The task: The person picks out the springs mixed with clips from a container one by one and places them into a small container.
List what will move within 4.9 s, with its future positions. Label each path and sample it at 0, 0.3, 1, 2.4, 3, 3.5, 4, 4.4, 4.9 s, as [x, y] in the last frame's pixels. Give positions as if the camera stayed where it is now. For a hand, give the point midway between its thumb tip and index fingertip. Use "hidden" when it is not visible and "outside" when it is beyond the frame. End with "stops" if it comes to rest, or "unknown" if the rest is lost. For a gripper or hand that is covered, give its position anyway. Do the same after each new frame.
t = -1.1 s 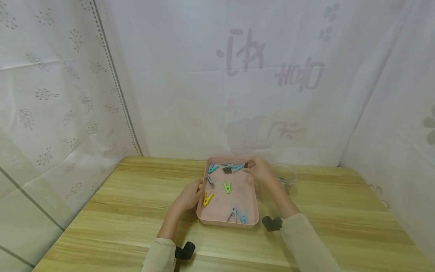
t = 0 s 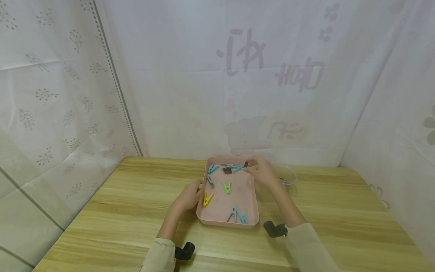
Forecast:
small dark metal spring: [246, 164] [247, 165] [248, 166] [251, 168] [252, 170] [254, 169] [255, 170] stops
right hand: [253, 165] [254, 165] [256, 166] [258, 169] [259, 170] [261, 170] [261, 170] [263, 170] [265, 169]

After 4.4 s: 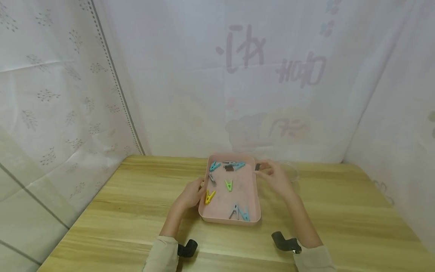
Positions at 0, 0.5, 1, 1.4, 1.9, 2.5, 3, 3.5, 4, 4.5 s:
small dark metal spring: [258, 167] [259, 166] [261, 166] [263, 165] [265, 165] [270, 164] [274, 163] [279, 162] [283, 162] [286, 164]
right hand: [265, 167] [267, 167] [268, 166] [269, 166] [272, 165] [277, 164] [281, 164] [286, 163] [290, 163] [293, 164]

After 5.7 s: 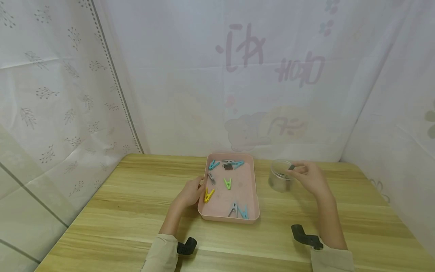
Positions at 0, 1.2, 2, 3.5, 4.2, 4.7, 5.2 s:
right hand: [298, 168] [298, 168] [297, 166] [288, 165] [281, 165] [278, 165] [273, 166]

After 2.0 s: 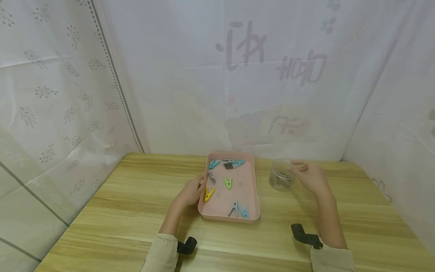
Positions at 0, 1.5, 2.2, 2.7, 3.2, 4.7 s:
right hand: [298, 165] [289, 164] [282, 164] [279, 164] [274, 165] [257, 161]

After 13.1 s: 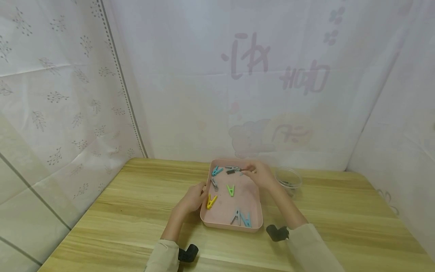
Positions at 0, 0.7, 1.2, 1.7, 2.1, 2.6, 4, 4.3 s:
small dark metal spring: [242, 169] [244, 170] [248, 170] [251, 172] [252, 172] [255, 172] [261, 170] [263, 169]
right hand: [251, 172] [254, 172] [256, 173] [259, 174] [261, 174] [263, 175] [270, 172] [272, 172]

